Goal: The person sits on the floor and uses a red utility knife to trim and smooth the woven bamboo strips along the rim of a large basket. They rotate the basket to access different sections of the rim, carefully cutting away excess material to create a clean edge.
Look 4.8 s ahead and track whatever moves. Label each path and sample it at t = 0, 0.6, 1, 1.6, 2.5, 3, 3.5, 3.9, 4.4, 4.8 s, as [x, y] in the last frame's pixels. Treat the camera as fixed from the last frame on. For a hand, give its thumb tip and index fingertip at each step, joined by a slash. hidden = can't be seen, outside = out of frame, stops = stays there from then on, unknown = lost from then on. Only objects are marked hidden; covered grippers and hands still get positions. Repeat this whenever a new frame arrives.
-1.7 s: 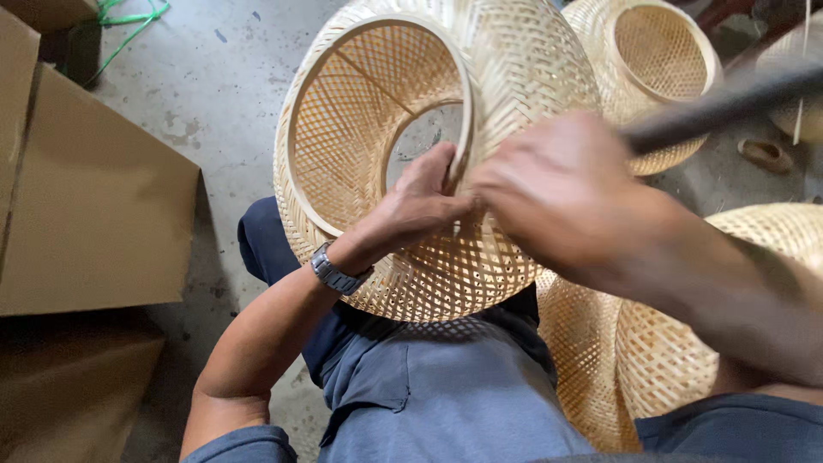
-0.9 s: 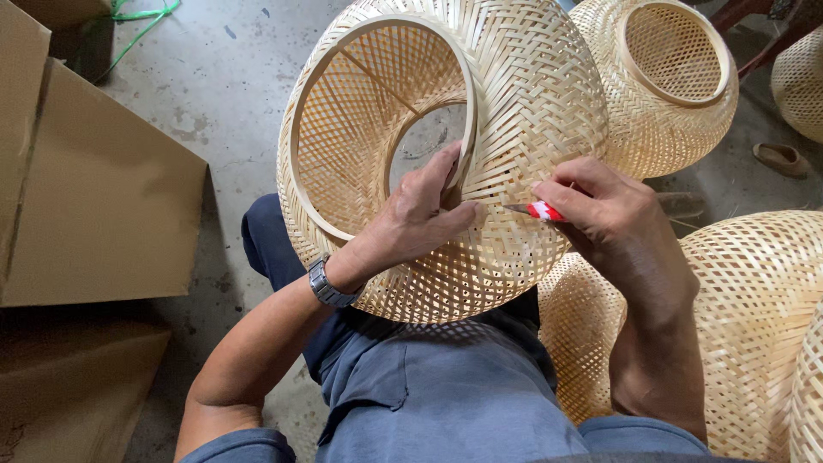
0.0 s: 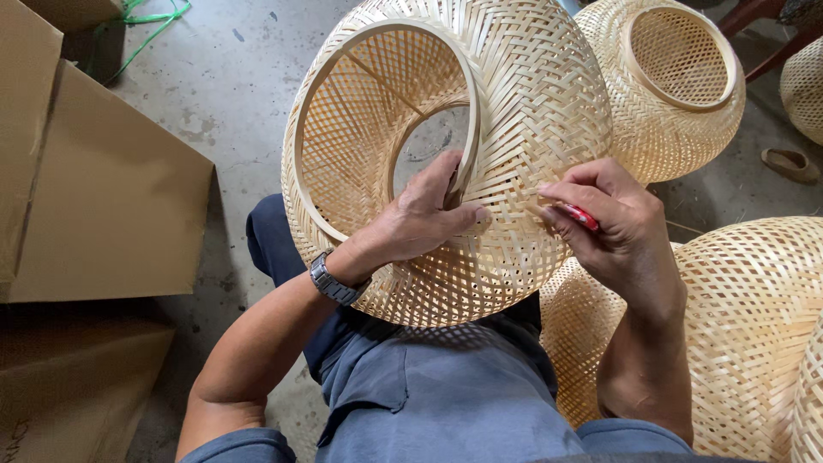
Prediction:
large woven bamboo basket: [446, 154] [445, 156] [435, 132] [430, 135] [424, 134] [425, 136] [436, 125] [436, 132] [396, 65] [417, 109]
red utility knife with long dark handle: [585, 221] [583, 211] [572, 219] [577, 210] [531, 214] [615, 199] [635, 173] [617, 174] [579, 176] [548, 178]
left hand: [486, 213]/[478, 170] [496, 179]/[479, 169] [493, 183]/[478, 159] [492, 180]/[480, 151] [488, 174]/[474, 147] [482, 173]/[472, 151] [493, 215]/[489, 188] [416, 30]/[446, 45] [434, 92]/[402, 29] [416, 114]/[402, 59]
right hand: [541, 212]/[540, 187] [534, 213]/[536, 185] [530, 218]/[531, 189] [535, 194]/[547, 186] [505, 206]/[524, 185] [578, 168]/[601, 149] [609, 182]/[634, 114] [571, 161]/[597, 122] [561, 178]/[557, 153] [527, 169]/[539, 134]

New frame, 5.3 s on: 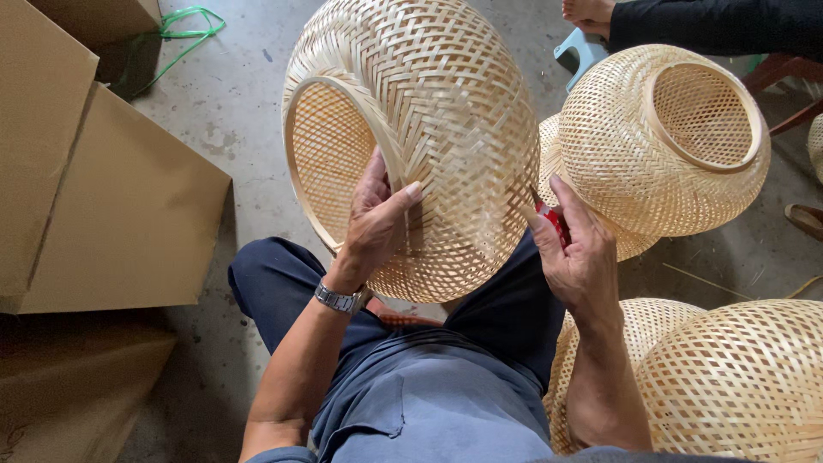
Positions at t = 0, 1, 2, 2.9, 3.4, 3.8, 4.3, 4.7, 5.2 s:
large woven bamboo basket: [411, 145] [423, 173] [415, 175] [406, 176] [412, 160] [359, 141] [341, 166] [346, 175] [362, 184]
red utility knife with long dark handle: [556, 226] [565, 223] [533, 203] [562, 202] [557, 233] [516, 260] [498, 274] [535, 238] [542, 232]
left hand: [416, 188]/[401, 128] [395, 204]/[395, 154] [395, 204]/[394, 152] [400, 203]/[393, 153] [431, 153]/[431, 114] [432, 133]/[428, 85] [413, 155]/[422, 127] [414, 160]/[426, 131] [367, 114]/[391, 124]
right hand: [528, 214]/[552, 177] [531, 196]/[530, 164] [500, 217]/[484, 157] [545, 166]/[547, 135] [573, 178]/[546, 204] [504, 231]/[500, 208] [486, 221]/[478, 216] [550, 203]/[523, 191] [524, 217]/[517, 207]

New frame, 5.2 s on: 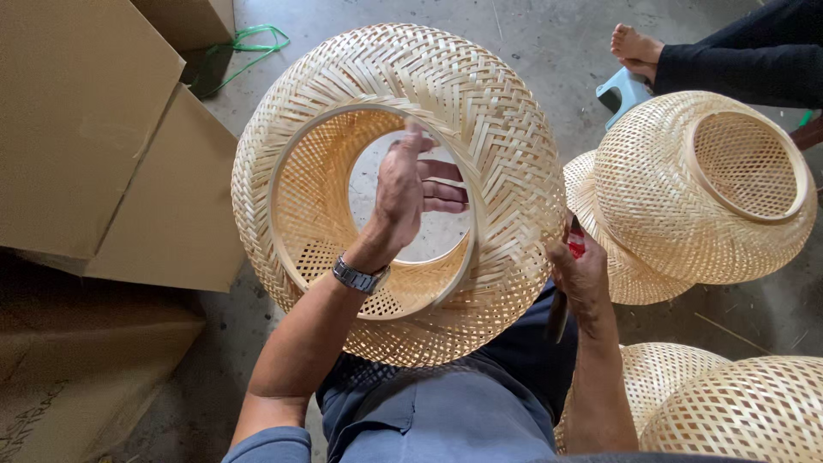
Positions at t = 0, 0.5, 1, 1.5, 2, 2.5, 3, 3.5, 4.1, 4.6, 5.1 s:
large woven bamboo basket: [399, 194] [379, 180] [369, 138] [327, 165] [331, 168] [335, 169] [353, 175] [346, 170] [362, 168] stops
red utility knife with long dark handle: [571, 261] [553, 277] [523, 289] [517, 276] [521, 258] [483, 285] [512, 242] [545, 226] [520, 220] [497, 215] [501, 217]
left hand: [414, 128]/[434, 140] [392, 78]/[397, 72] [395, 87]/[402, 82] [372, 93]/[381, 82] [364, 94]/[375, 83] [351, 103]/[362, 89] [397, 129]/[406, 127] [405, 132]/[416, 135] [450, 206]/[425, 136] [462, 195]/[435, 128] [463, 202]/[441, 133]
right hand: [554, 245]/[547, 234] [519, 262]/[536, 227] [479, 281]/[496, 230] [481, 270]/[499, 220] [503, 254]/[514, 216] [431, 298]/[436, 235] [495, 250]/[503, 198] [496, 221]/[541, 156] [523, 200]/[546, 158] [474, 217]/[480, 161] [463, 209]/[466, 156]

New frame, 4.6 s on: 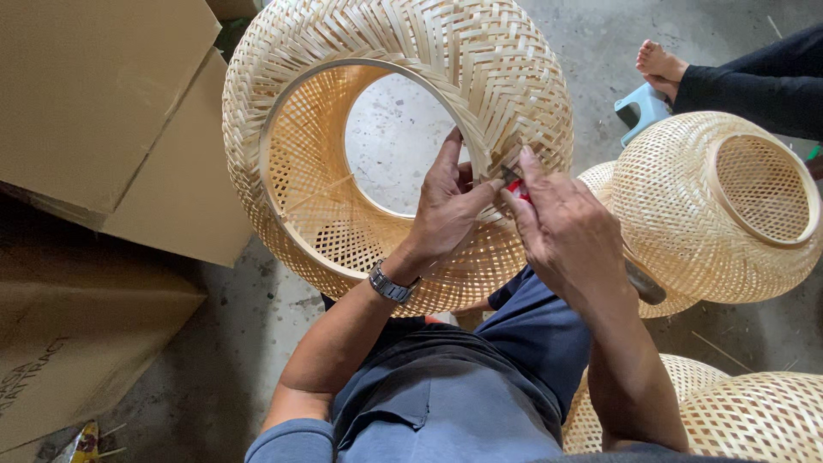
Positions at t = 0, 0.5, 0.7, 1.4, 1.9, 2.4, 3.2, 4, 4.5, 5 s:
red utility knife with long dark handle: [534, 203] [537, 207] [537, 209] [544, 195] [549, 185] [543, 198] [536, 217] [652, 136] [543, 200] [543, 201]
left hand: [498, 182]/[478, 114] [497, 189]/[483, 119] [494, 193]/[482, 119] [502, 194]/[485, 124] [511, 201]/[491, 130] [508, 199]/[491, 131] [514, 200]/[490, 134] [513, 203]/[491, 135] [510, 201]/[488, 133] [504, 201]/[486, 130]
right hand: [510, 203]/[524, 148] [499, 195]/[509, 143] [501, 198]/[496, 149] [646, 119]/[674, 74] [523, 181]/[538, 124] [551, 158]/[571, 114] [516, 186]/[546, 132] [633, 128]/[689, 82] [512, 207]/[536, 131] [510, 201]/[515, 138]

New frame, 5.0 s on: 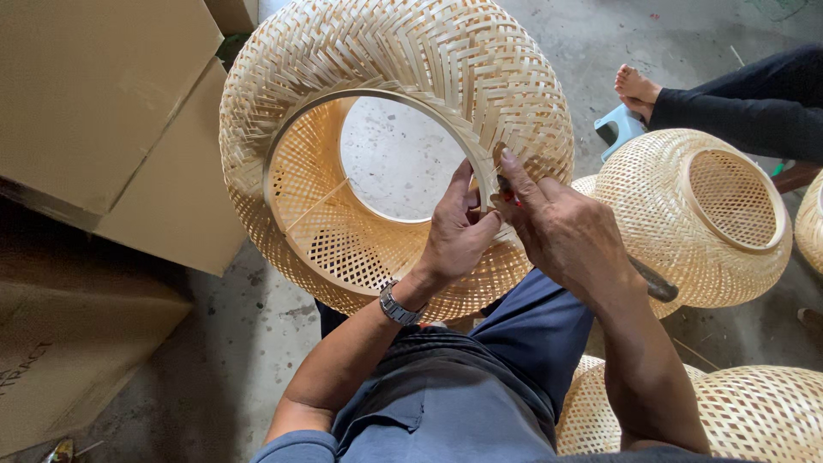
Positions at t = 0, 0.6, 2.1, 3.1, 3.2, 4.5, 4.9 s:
large woven bamboo basket: [396, 153] [400, 153] [410, 161] [437, 133] [427, 134] [378, 157] [376, 157]
red utility knife with long dark handle: [534, 211] [543, 219] hidden [568, 257] [558, 260] [507, 292] [493, 294]
left hand: [496, 212]/[479, 144] [495, 214]/[483, 143] [501, 221]/[485, 153] [444, 99]/[459, 75] [451, 118]/[454, 78] [453, 185]/[421, 126] [450, 183]/[422, 127]
right hand: [503, 211]/[507, 151] [500, 211]/[493, 160] [596, 156]/[590, 147] [551, 229]/[551, 238] [537, 236]/[538, 243] [489, 292]/[481, 214] [471, 298]/[477, 215]

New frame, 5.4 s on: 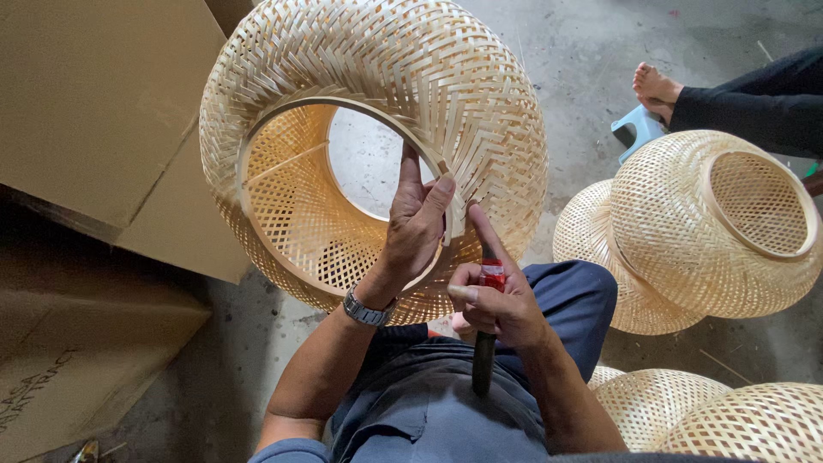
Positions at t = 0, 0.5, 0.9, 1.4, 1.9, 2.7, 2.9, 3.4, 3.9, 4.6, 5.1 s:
large woven bamboo basket: [374, 157] [378, 159] [397, 162] [412, 165] [411, 159] [398, 154] [403, 156] [382, 147] [374, 136] [355, 148] [357, 149]
red utility knife with long dark handle: [491, 289] [490, 291] [550, 287] [563, 267] [562, 266] [545, 255] [543, 254] [553, 279] [566, 263] [532, 242] [558, 232]
left hand: [447, 181]/[419, 125] [450, 182]/[420, 125] [466, 194]/[428, 131] [477, 201]/[468, 156] [477, 205]/[464, 156] [374, 114]/[403, 101] [405, 111]/[418, 92] [414, 120]/[409, 85] [426, 143]/[417, 106] [441, 202]/[429, 151] [455, 214]/[409, 151]
right hand: [469, 294]/[476, 212] [465, 298]/[472, 212] [515, 264]/[519, 223] [532, 249]/[570, 196] [528, 252]/[568, 196] [506, 241]/[543, 183] [505, 242]/[543, 185] [547, 246]/[543, 242] [551, 235]/[552, 221] [490, 219]/[521, 177] [544, 221]/[556, 189]

